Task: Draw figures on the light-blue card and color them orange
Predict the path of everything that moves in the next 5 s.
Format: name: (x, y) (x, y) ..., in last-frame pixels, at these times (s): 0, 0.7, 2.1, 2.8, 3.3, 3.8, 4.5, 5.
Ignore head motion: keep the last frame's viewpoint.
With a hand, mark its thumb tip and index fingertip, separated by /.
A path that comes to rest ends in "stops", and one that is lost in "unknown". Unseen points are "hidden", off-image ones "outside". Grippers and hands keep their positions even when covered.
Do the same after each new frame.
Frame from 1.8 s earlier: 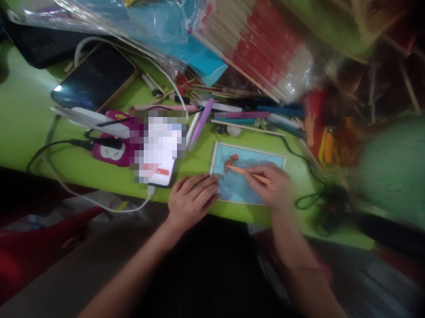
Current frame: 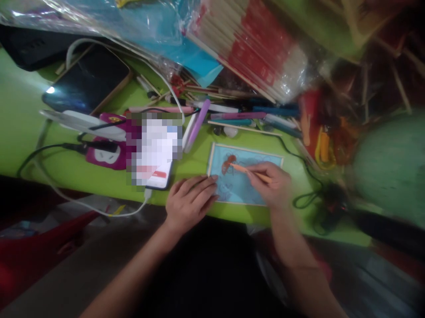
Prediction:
right hand: (248, 172)/(245, 170) (245, 175)/(244, 174) (245, 176)/(243, 176) (243, 175)/(241, 174) (243, 176)/(241, 177) stops

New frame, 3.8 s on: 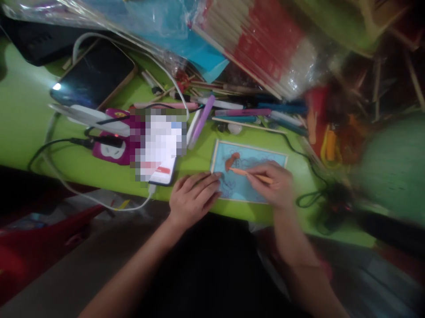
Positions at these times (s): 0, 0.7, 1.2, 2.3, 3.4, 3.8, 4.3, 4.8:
orange marker pen: (252, 175) (250, 176) (250, 176) (279, 165) (262, 166) stops
right hand: (248, 174)/(246, 174) (246, 175)/(244, 175) (248, 175)/(245, 176) (276, 167)/(279, 166) (255, 165)/(259, 165) stops

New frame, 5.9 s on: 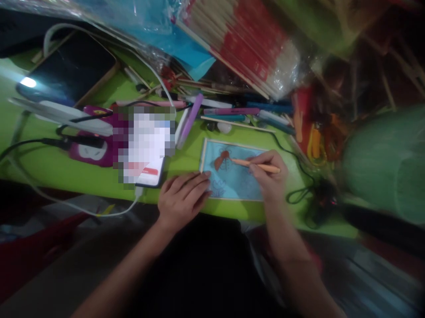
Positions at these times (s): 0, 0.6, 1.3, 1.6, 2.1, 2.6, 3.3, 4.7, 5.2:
right hand: (249, 165)/(253, 164) (250, 167)/(254, 166) (248, 170)/(251, 171) (246, 171)/(249, 173) (245, 172)/(248, 173) (246, 171)/(249, 171) (246, 167)/(250, 166) (244, 163)/(250, 164) (247, 163)/(252, 164)

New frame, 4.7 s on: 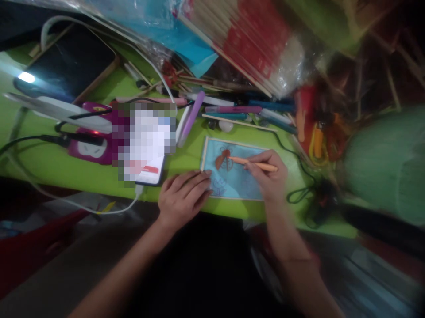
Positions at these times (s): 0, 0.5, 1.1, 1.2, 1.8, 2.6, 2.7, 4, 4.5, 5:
right hand: (245, 162)/(251, 163) (249, 162)/(254, 163) (250, 165)/(255, 164) (251, 165)/(255, 165) (251, 167)/(254, 166) (248, 170)/(250, 171) (248, 170)/(251, 171) (248, 165)/(252, 165) (247, 163)/(252, 163) (247, 162)/(252, 163)

